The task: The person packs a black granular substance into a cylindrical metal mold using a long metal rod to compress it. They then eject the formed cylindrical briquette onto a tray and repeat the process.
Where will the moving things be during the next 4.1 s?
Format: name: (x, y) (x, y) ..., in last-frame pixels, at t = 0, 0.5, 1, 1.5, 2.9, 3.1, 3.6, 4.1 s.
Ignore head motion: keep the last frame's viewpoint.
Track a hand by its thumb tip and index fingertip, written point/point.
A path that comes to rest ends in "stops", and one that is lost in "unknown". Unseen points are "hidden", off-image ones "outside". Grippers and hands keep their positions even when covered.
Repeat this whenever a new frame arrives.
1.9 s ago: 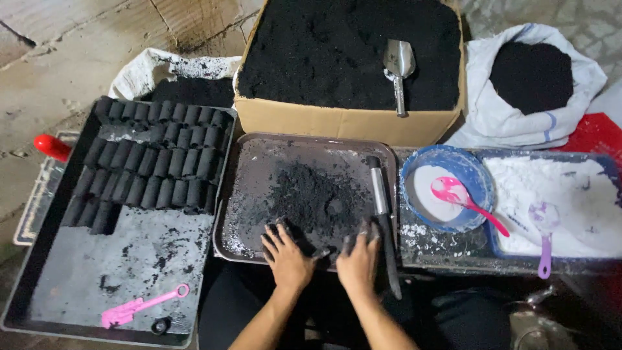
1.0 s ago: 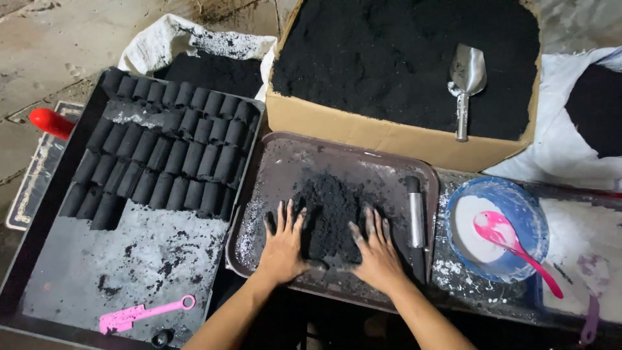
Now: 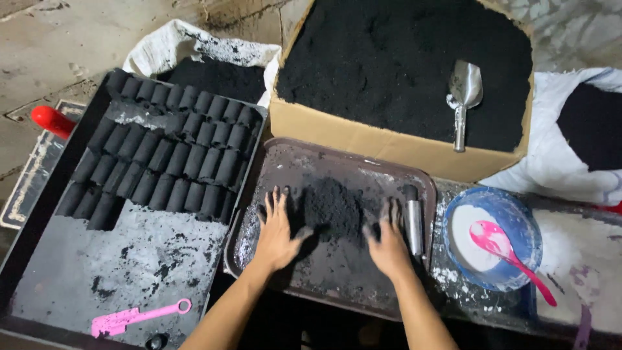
left hand: (318, 229)/(285, 191) (307, 215)/(294, 186) (317, 225)/(299, 198) (343, 243)/(303, 193) (305, 215)/(291, 193) (314, 220)/(300, 196) (332, 270)/(337, 262) (369, 289)/(373, 278)
right hand: (359, 227)/(374, 204) (369, 219)/(374, 218) (375, 231)/(381, 224) (353, 183)/(349, 169) (370, 221)/(363, 213) (347, 227)/(347, 209) (398, 244)/(415, 226) (404, 253)/(426, 230)

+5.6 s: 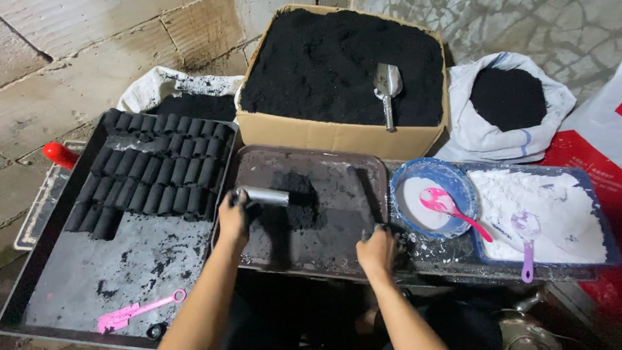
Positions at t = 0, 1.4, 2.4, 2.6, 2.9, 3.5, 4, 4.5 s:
cylindrical metal mold: (262, 196) (311, 232) (331, 210) (327, 215) (325, 213) (335, 201) (342, 200) (342, 200)
left hand: (247, 190)/(248, 190) (290, 236)/(288, 238) (304, 217)/(310, 207) (298, 222)/(304, 210) (297, 219)/(300, 209) (322, 209)/(333, 193) (311, 219)/(286, 188) (297, 222)/(297, 202)
right hand: (365, 235)/(369, 236) (336, 248)/(339, 245) (343, 225)/(351, 213) (342, 226)/(346, 223) (340, 226)/(345, 227) (341, 222)/(343, 205) (335, 208)/(342, 195) (336, 212)/(343, 202)

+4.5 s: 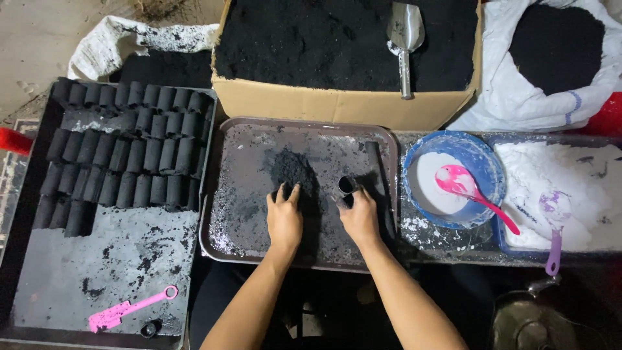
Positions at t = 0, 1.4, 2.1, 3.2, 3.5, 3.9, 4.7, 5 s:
left hand: (294, 213)/(293, 189) (336, 188)/(349, 181) (338, 189)/(354, 180) (308, 190)/(316, 163) (297, 198)/(308, 182) (293, 196)/(305, 186) (331, 186)/(345, 177) (335, 183)/(347, 177)

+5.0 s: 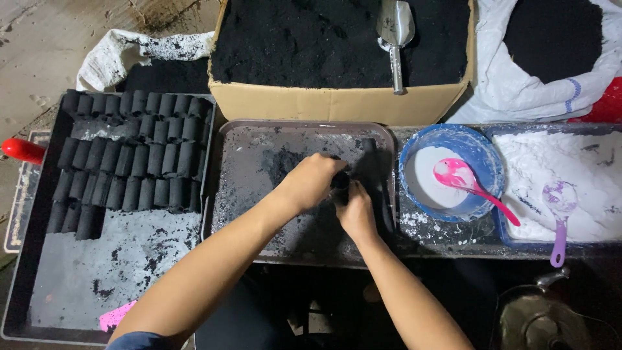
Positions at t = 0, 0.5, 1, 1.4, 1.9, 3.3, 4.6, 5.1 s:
left hand: (327, 177)/(339, 171) (331, 179)/(344, 168) (316, 179)/(333, 167) (312, 215)/(308, 180) (295, 206)/(303, 195) (308, 198)/(293, 163) (319, 191)/(335, 183) (328, 183)/(346, 168)

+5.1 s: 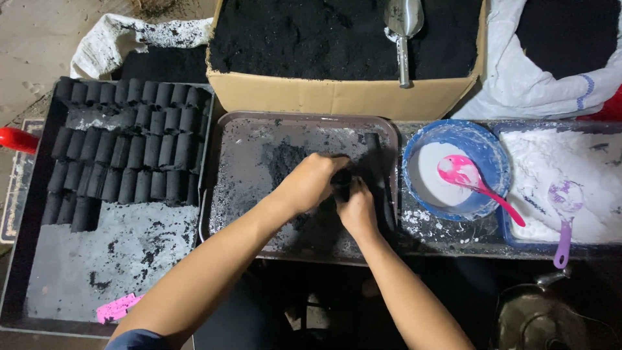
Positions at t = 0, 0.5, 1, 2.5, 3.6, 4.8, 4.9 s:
small pile of black granular mix: (285, 162) (290, 166) (290, 165) (282, 163) (286, 165) (275, 170) (275, 170)
left hand: (328, 179)/(348, 164) (301, 176)/(296, 142) (296, 180)/(305, 169) (327, 171)/(333, 174) (297, 176)/(284, 148) (310, 175)/(323, 160) (317, 175)/(331, 161)

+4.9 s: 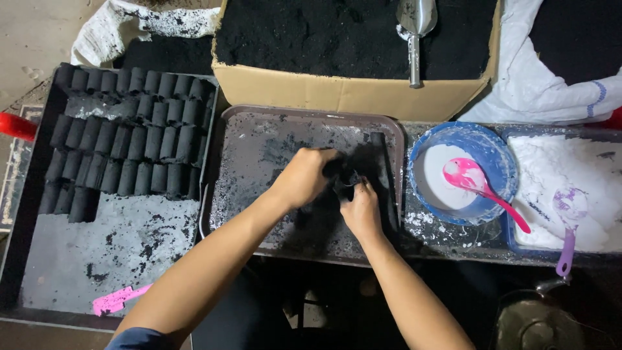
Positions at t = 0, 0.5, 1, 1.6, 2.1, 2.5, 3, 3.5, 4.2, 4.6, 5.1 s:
small pile of black granular mix: (282, 160) (282, 160) (282, 160) (282, 160) (282, 160) (282, 160) (282, 160) (282, 160) (295, 183) (297, 176) (299, 174)
left hand: (323, 174)/(338, 160) (324, 181)/(346, 162) (319, 183)/(335, 163) (333, 187)/(339, 162) (340, 206)/(345, 181) (345, 203)/(344, 183) (345, 197)/(347, 182) (346, 195)/(342, 186) (300, 235)/(285, 186) (293, 208)/(302, 185) (304, 196)/(318, 184)
right hand: (341, 191)/(349, 179) (339, 186)/(351, 177) (343, 190)/(353, 183) (346, 193)/(352, 183) (342, 197)/(344, 179) (346, 192)/(345, 179) (349, 183)/(346, 179) (356, 181)/(348, 181) (341, 191)/(350, 186) stops

